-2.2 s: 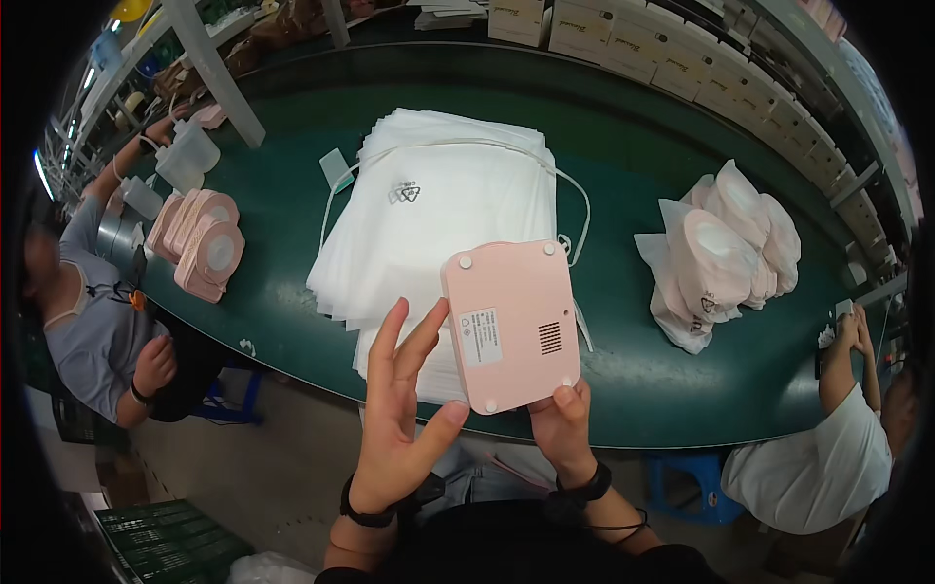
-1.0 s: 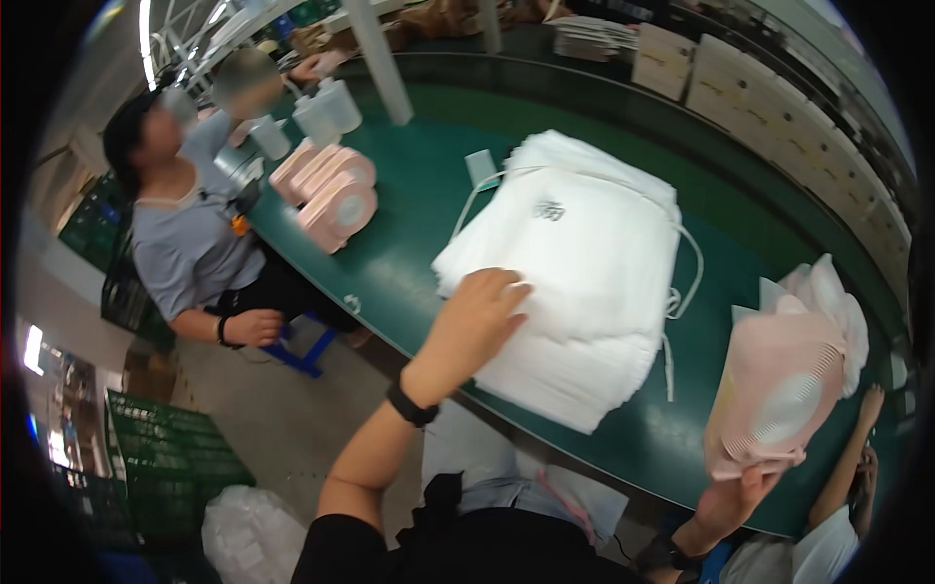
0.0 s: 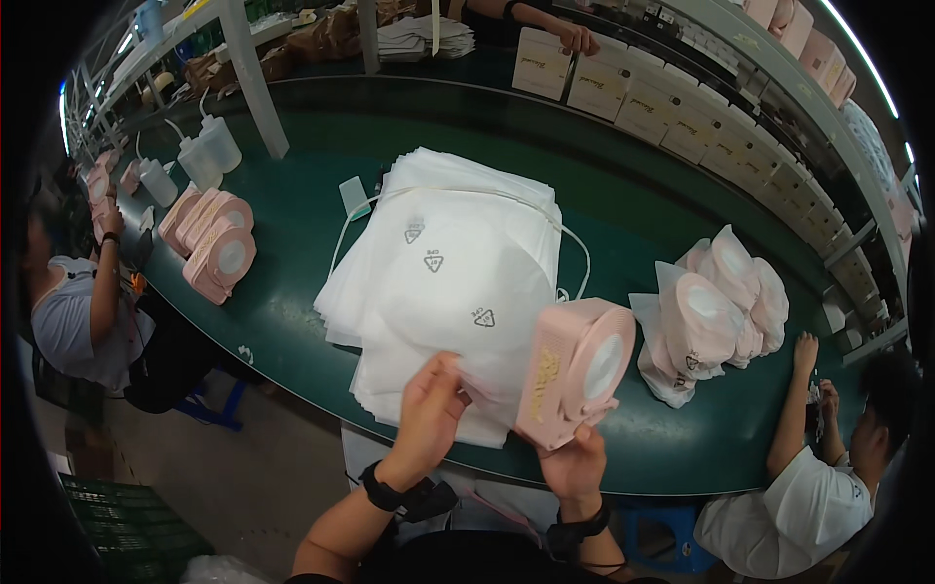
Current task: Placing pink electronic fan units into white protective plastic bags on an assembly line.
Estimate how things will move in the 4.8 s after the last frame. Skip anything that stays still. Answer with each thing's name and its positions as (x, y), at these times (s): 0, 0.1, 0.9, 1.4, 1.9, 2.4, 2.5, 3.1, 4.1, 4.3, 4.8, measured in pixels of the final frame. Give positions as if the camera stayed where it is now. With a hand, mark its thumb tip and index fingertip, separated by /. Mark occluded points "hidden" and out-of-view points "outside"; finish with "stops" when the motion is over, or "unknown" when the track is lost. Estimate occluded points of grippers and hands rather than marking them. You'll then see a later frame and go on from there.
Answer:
pink fan unit: (577, 372) (605, 375) (555, 432) (500, 401) (386, 460) (438, 518) (492, 458) (494, 487) (725, 417) (736, 416) (736, 416)
white protective plastic bag: (467, 314) (466, 317) (485, 320) (513, 392) (383, 466) (462, 531) (479, 498) (486, 486) (725, 417) (736, 416) (736, 416)
pink fan unit: (222, 261) (222, 261) (222, 261) (222, 261) (222, 261) (222, 261) (222, 261) (222, 261) (216, 237) (222, 265) (332, 392)
left hand: (473, 366)/(486, 368) (423, 344)/(440, 344) (528, 426)/(526, 421) (553, 497)/(556, 488) (229, 445)/(271, 437) (383, 447)/(409, 402) (443, 438)/(463, 409) (449, 540)/(485, 533) (233, 226)/(214, 193) (237, 265)/(232, 223) (297, 420)/(263, 355)
right hand: (583, 428)/(566, 379) (614, 429)/(606, 382) (556, 469)/(584, 418) (539, 451)/(558, 401) (450, 518)/(449, 494) (514, 550)/(510, 539) (490, 542)/(491, 541) (517, 443)/(505, 416) (753, 420)/(740, 408) (758, 411)/(764, 393) (440, 457)/(457, 387)

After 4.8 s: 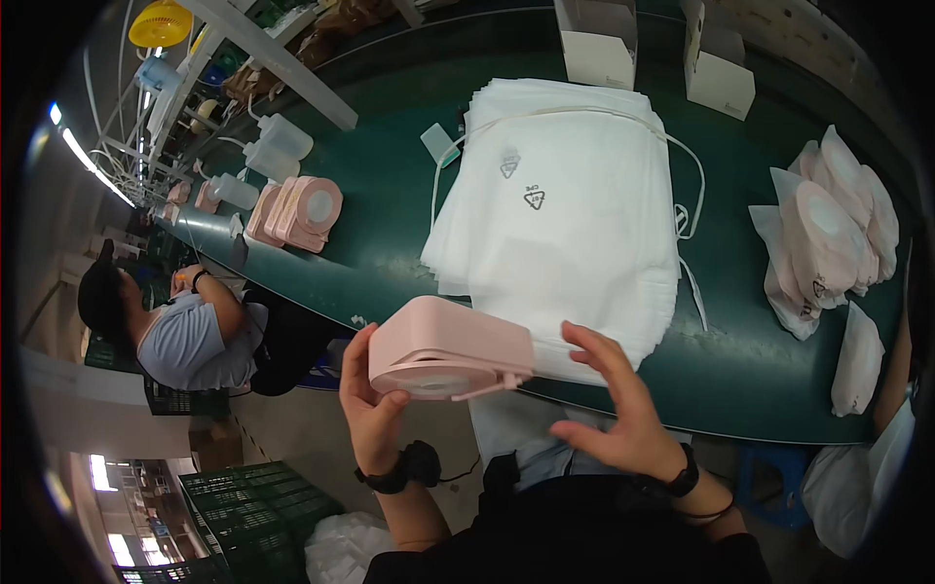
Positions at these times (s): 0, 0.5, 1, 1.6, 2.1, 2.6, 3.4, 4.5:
pink fan unit: (449, 350) (545, 356) (527, 372) (485, 346) (594, 300) (605, 304) (619, 405) (679, 326)
white protective plastic bag: hidden hidden hidden hidden hidden hidden (528, 249) (571, 255)
left hand: (412, 387)/(371, 327) (526, 424)/(492, 320) (452, 396)/(487, 330) (435, 382)/(450, 310) (465, 431)/(479, 302) (479, 443)/(489, 317) (582, 449)/(509, 333) (586, 303)/(599, 296)
right hand: (562, 412)/(578, 334) (588, 415)/(607, 328) (576, 442)/(622, 322) (556, 400)/(582, 351) (620, 382)/(650, 313) (651, 370)/(646, 313) (691, 418)/(652, 338) (711, 381)/(692, 320)

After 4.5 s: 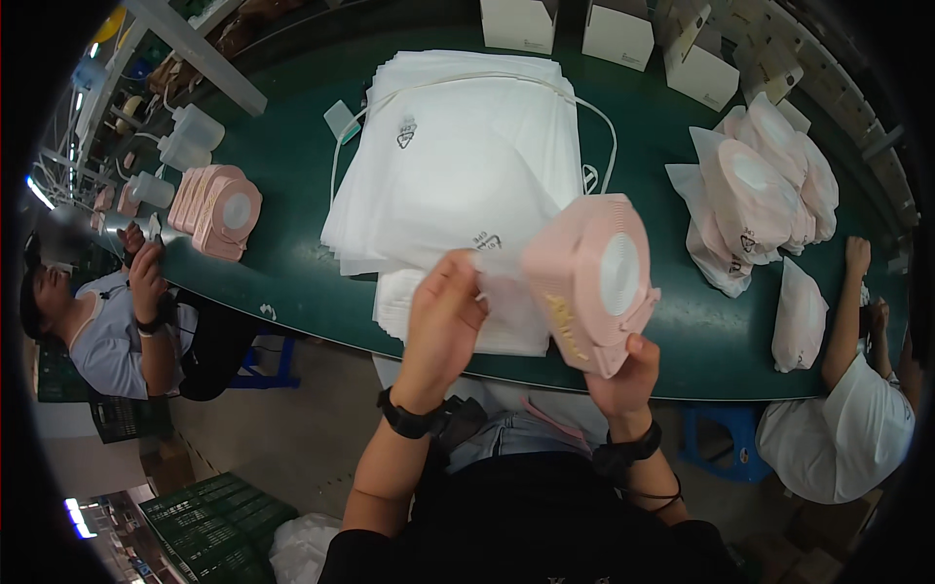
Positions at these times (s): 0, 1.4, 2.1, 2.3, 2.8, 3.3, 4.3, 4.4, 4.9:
pink fan unit: (592, 285) (491, 332) (535, 492) (605, 400) (561, 338) (541, 380) (585, 371) (633, 350) (759, 314)
white protective plastic bag: (467, 219) (512, 336) (500, 481) (587, 439) (579, 337) (536, 381) (594, 373) (636, 350) (757, 312)
left hand: (484, 266)/(499, 258) (576, 429)/(571, 415) (397, 489)/(379, 428) (487, 323)/(489, 291) (485, 339)/(485, 288) (517, 437)/(533, 445) (580, 404)/(574, 302) (539, 372)/(560, 276) (224, 227)/(201, 208)
right hand: (634, 340)/(608, 281) (534, 355)/(539, 305) (510, 483)/(493, 476) (578, 456)/(578, 443) (676, 316)/(688, 290) (569, 411)/(559, 361) (607, 413)/(603, 350) (670, 369)/(654, 336) (795, 318)/(783, 310)

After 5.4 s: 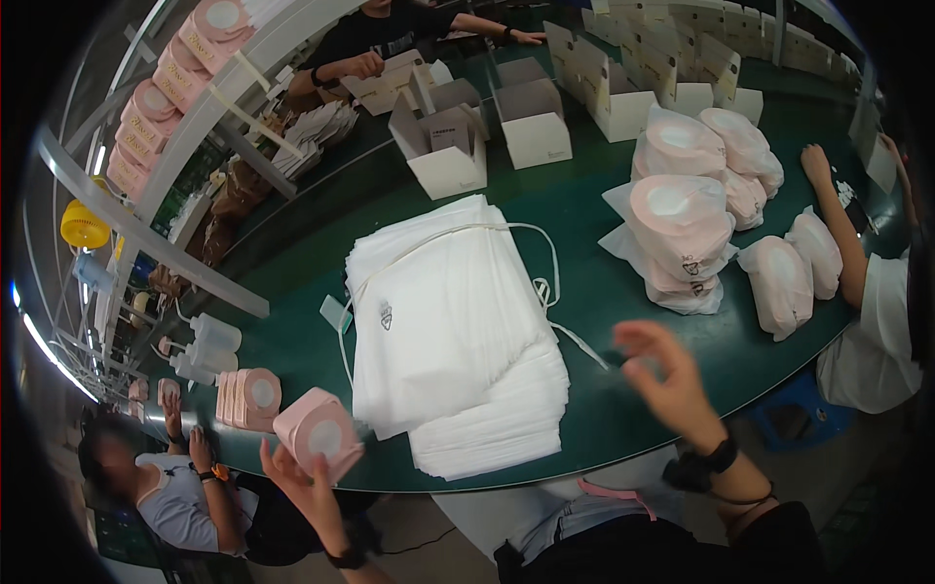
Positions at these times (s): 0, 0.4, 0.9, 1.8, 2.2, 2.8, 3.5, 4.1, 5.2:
pink fan unit: (318, 437) (481, 429) (493, 421) (471, 461) (456, 478) (475, 431) (466, 455) (582, 393) (577, 381)
left hand: (325, 456)/(280, 437) (465, 466)/(447, 423) (510, 468)/(462, 413) (408, 475)/(434, 433) (441, 522)/(423, 448) (408, 509)/(410, 437) (472, 481)/(415, 434) (489, 456)/(448, 416) (545, 405)/(547, 403)
right hand: (627, 368)/(626, 328) (534, 457)/(525, 391) (549, 452)/(548, 370) (530, 530)/(527, 429) (548, 489)/(530, 433) (534, 485)/(543, 421) (551, 471)/(560, 400) (578, 422)/(523, 443) (639, 424)/(602, 377)

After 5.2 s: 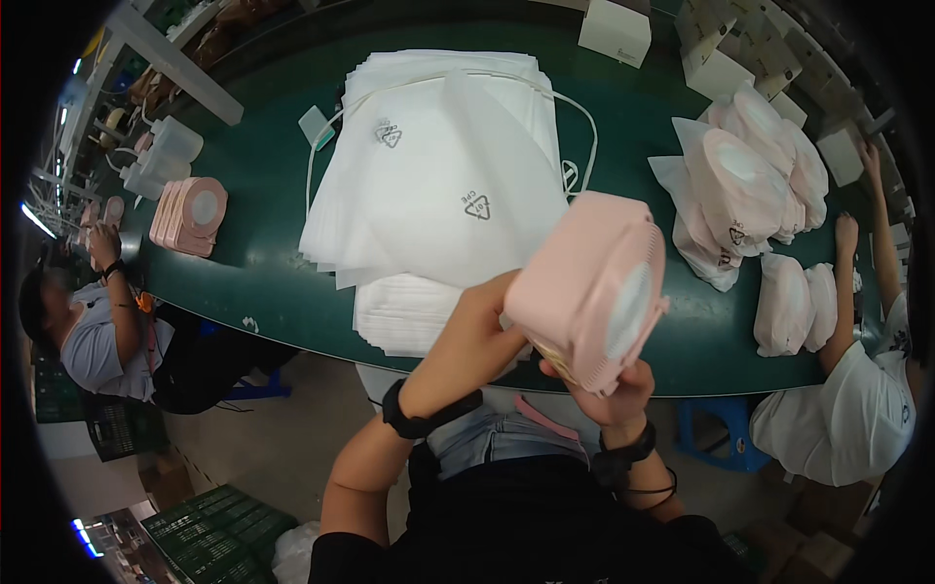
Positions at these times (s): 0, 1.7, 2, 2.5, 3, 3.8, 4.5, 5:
pink fan unit: (590, 289) (567, 372) (609, 293) (580, 310) (449, 401) (514, 463) (438, 387) (496, 380)
white protective plastic bag: (460, 190) (461, 256) (530, 237) (558, 297) (434, 390) (556, 502) (461, 380) (488, 383)
left hand: (538, 302)/(538, 300) (526, 361)/(515, 358) (530, 400)/(521, 390) (582, 448)/(579, 433) (232, 379)/(276, 389) (491, 369)/(514, 330) (428, 421)/(421, 411) (511, 444)/(523, 438)
right hand: (627, 366)/(596, 295) (583, 415)/(592, 339) (604, 360)/(593, 311) (571, 382)/(580, 318) (469, 445)/(435, 410) (567, 523)/(579, 486) (589, 293)/(596, 286) (527, 442)/(522, 438)

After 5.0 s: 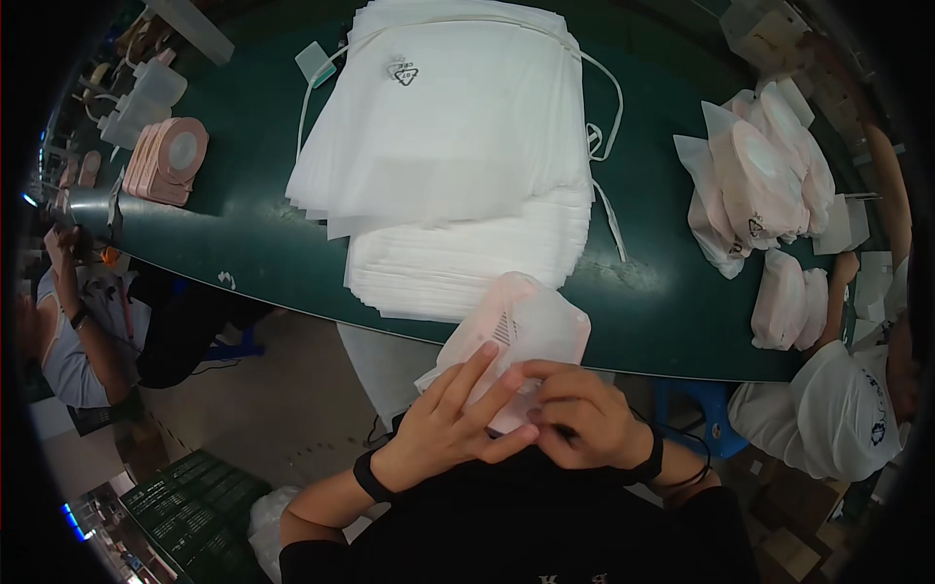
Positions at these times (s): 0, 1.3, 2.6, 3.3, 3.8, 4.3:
pink fan unit: (511, 347) (774, 290) (795, 284) stops
white protective plastic bag: (507, 350) (774, 290) (795, 284) stops
pink fan unit: (178, 159) (178, 159) (279, 235) (400, 293) (447, 286) (467, 284)
left hand: (516, 416)/(537, 411) (431, 278)/(395, 178) (272, 273)/(226, 240) (358, 338)/(333, 270) (454, 374)/(354, 264) (440, 392)/(346, 267)
right hand: (537, 415)/(536, 411) (785, 300)/(808, 281) (508, 347)/(501, 314) (457, 405)/(454, 290) (517, 358)/(536, 266) (536, 348)/(546, 253)

